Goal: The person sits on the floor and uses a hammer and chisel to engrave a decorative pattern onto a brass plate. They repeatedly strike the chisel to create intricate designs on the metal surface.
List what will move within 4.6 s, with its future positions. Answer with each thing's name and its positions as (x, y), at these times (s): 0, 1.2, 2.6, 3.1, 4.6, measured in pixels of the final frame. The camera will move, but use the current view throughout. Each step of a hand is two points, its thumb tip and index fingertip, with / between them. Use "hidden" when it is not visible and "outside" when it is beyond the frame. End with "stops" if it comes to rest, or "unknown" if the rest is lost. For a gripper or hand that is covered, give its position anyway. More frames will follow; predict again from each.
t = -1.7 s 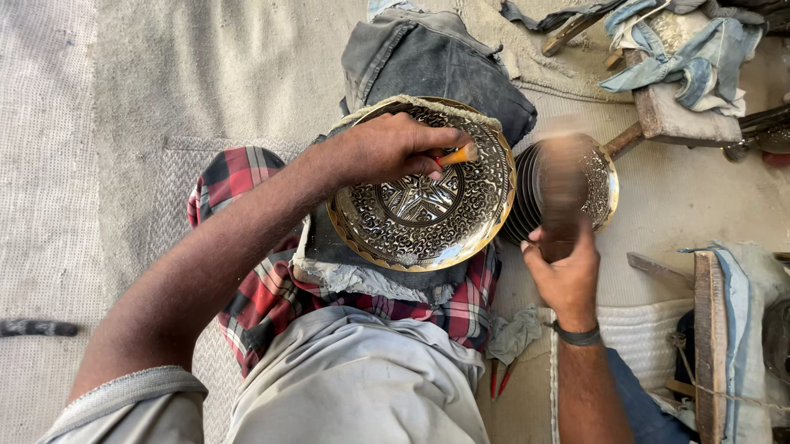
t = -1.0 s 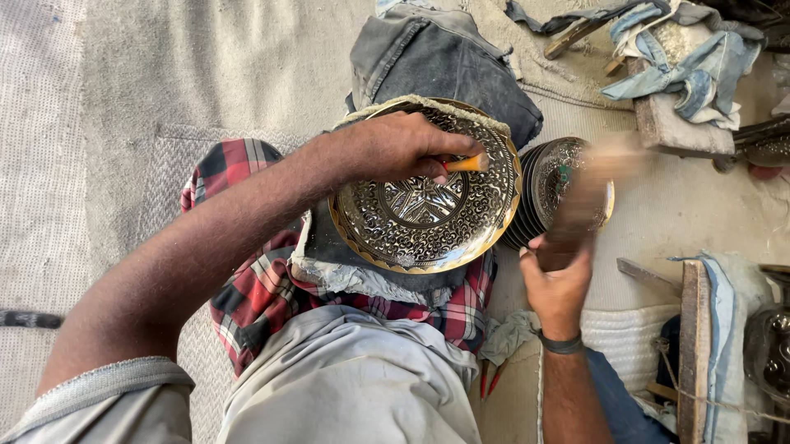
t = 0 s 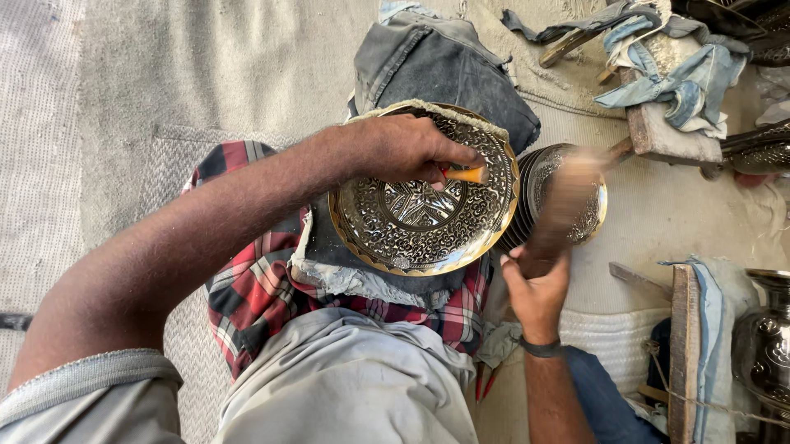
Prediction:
orange-handled chisel: (457, 174) (451, 166) (450, 157) (450, 158) (440, 155)
wooden mallet stick: (555, 222) (531, 237) (588, 207) (564, 210) (514, 203)
left hand: (446, 188)/(485, 165) (443, 179)/(477, 154) (439, 178)/(467, 144) (440, 178)/(465, 145) (434, 172)/(457, 136)
right hand: (509, 258)/(536, 239) (492, 267)/(524, 238) (519, 242)/(544, 230) (523, 243)/(548, 217) (514, 245)/(540, 208)

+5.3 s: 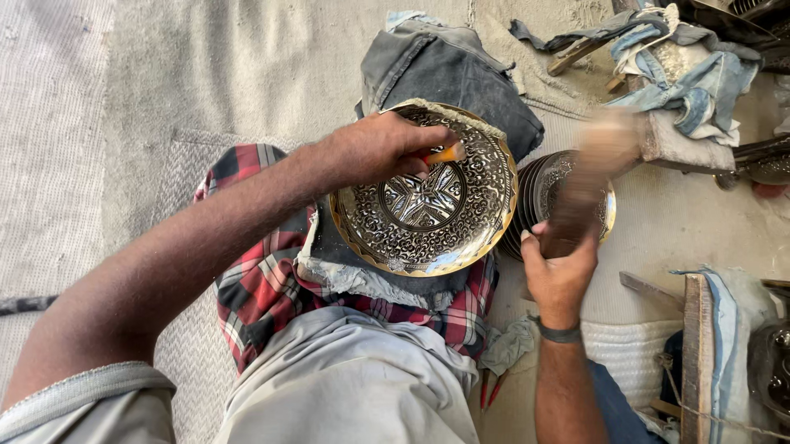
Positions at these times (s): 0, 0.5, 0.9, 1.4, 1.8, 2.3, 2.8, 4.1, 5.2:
orange-handled chisel: (436, 157) (442, 155) (441, 154) (435, 153) (433, 154) (429, 155) (321, 91) (381, 135) (425, 133)
wooden mallet stick: (581, 197) (591, 199) (587, 200) (585, 199) (533, 201) (575, 208) (557, 181) (510, 83) (523, 145)
left hand: (435, 175)/(460, 142) (434, 175)/(457, 141) (434, 172)/(460, 137) (428, 172)/(451, 140) (427, 170)/(450, 137) (424, 170)/(447, 138) (337, 90)/(305, 62) (395, 150)/(372, 119) (425, 158)/(433, 114)
right hand: (532, 233)/(566, 212) (534, 232)/(562, 214) (526, 237)/(555, 217) (517, 232)/(541, 222) (508, 243)/(536, 204) (513, 238)/(531, 230) (497, 219)/(523, 201) (549, 150)/(568, 64) (545, 200)/(564, 139)

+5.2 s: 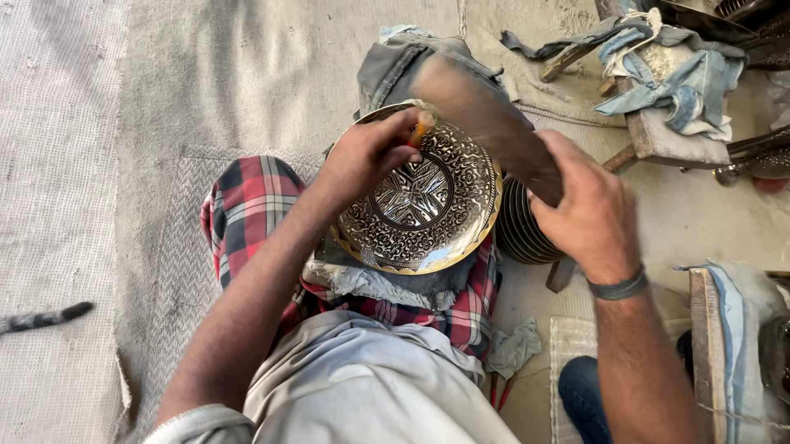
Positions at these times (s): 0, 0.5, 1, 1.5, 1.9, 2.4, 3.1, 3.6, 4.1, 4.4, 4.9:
orange-handled chisel: (417, 133) (417, 134) (401, 131) (410, 130) (408, 132) (406, 126) (407, 129) (413, 129) (416, 131) (413, 137) (414, 138)
wooden mallet stick: (509, 138) (548, 139) (555, 114) (559, 103) (558, 116) (562, 116) (592, 101) (585, 104) (561, 122) (517, 146) (515, 141)
left hand: (418, 157)/(423, 115) (414, 157)/(421, 118) (406, 149)/(395, 104) (416, 155)/(415, 111) (416, 154)/(412, 110) (411, 154)/(407, 110) (412, 157)/(408, 111) (417, 156)/(412, 112) (421, 157)/(414, 110) (419, 156)/(412, 110) (420, 162)/(412, 116)
right hand: (533, 190)/(545, 129) (540, 187)/(568, 142) (545, 159)/(566, 99) (551, 164)/(572, 106) (543, 168)/(562, 110) (552, 158)/(573, 101) (548, 149)/(579, 99) (551, 153)/(581, 104) (552, 165)/(573, 101) (551, 183)/(546, 135) (554, 189)/(557, 133)

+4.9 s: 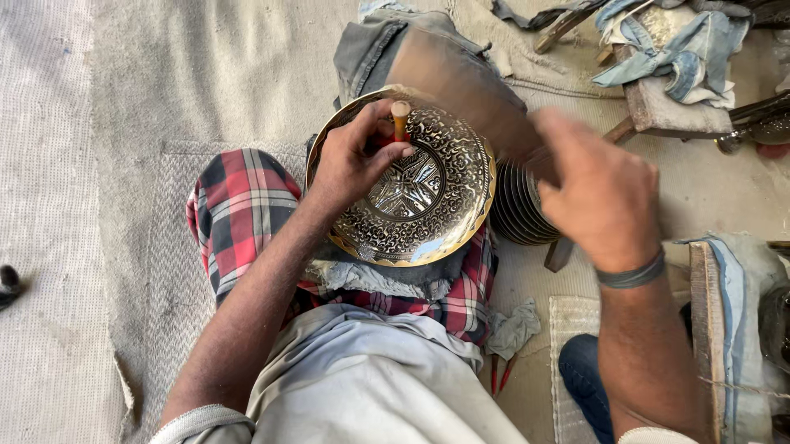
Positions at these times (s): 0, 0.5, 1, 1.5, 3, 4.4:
orange-handled chisel: (401, 127) (323, 147) (336, 172) (297, 127) (398, 111) (399, 118)
wooden mallet stick: (506, 126) (549, 141) (528, 215) (538, 175) (564, 123) (557, 129)
large engraved brass plate: (401, 178) (401, 178) (401, 178) (418, 196) (410, 179) (410, 179)
left hand: (409, 152)/(398, 104) (348, 165)/(320, 135) (358, 187)/(326, 155) (310, 126)/(281, 113) (406, 133)/(396, 88) (413, 139)/(395, 98)
right hand: (549, 176)/(550, 116) (521, 205)/(550, 162) (486, 247)/(516, 221) (495, 211)/(524, 178) (562, 127)/(549, 74) (564, 141)/(547, 76)

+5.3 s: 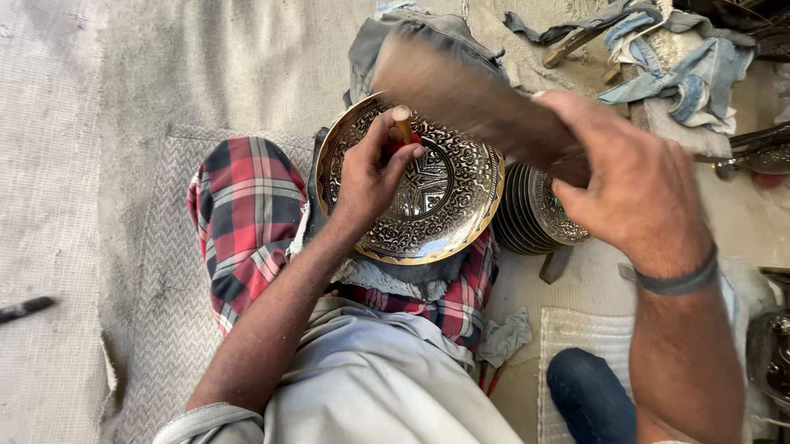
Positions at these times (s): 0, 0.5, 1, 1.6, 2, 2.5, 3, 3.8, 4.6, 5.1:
orange-handled chisel: (406, 131) (411, 134) (416, 145) (324, 83) (359, 115) (393, 83) (278, 170) (361, 85) (440, 159) (449, 174)
wooden mallet stick: (543, 138) (551, 151) (533, 159) (537, 267) (495, 326) hidden hidden hidden (512, 332) (614, 203)
beige cloth rope: (492, 135) (492, 135) (492, 135) (492, 135) (492, 135) (487, 118) (443, 156) (462, 117) (500, 128) (500, 128)
left hand: (421, 150)/(406, 114) (424, 156)/(411, 118) (430, 161)/(414, 139) (344, 105)/(325, 78) (366, 134)/(367, 106) (394, 110)/(401, 89) (290, 182)/(289, 157) (378, 104)/(371, 80) (451, 178)/(428, 142) (456, 189)/(449, 153)
right hand: (558, 177)/(556, 99) (566, 185)/(552, 121) (554, 191)/(552, 129) (510, 289)/(549, 268) (495, 316)/(507, 298) (528, 155)/(520, 156) (530, 218)/(541, 206) (508, 176)/(517, 152) (506, 324)/(510, 322) (579, 244)/(626, 182)

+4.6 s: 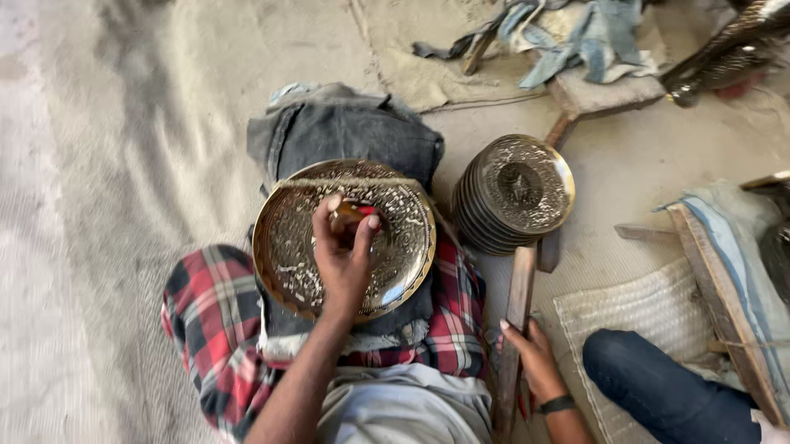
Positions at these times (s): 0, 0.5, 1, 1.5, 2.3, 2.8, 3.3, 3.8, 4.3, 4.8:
orange-handled chisel: (353, 211) (369, 221) (362, 234) (360, 239) (371, 222) (376, 229) (380, 231) (382, 235) stops
wooden mallet stick: (515, 335) (506, 200) (518, 213) (470, 210) (483, 184) (478, 205) (479, 217) (494, 229) (499, 236) (504, 238)
left hand: (371, 224)/(336, 200) (382, 230)/(359, 203) (382, 229)/(368, 218) (380, 231)/(365, 214) (385, 235)/(366, 210) (390, 239)/(370, 213) (390, 243)/(374, 212) (391, 248)/(377, 225) (389, 253)/(378, 232) (389, 258)/(380, 232)
right hand: (505, 330)/(510, 326) (497, 247)/(503, 179) (502, 206)/(466, 174) (496, 221)/(465, 173) (498, 233)/(493, 170) (500, 237)/(491, 180) (506, 234)/(491, 187) (505, 240)/(483, 191) (500, 256)/(483, 200) (496, 250)/(491, 196)

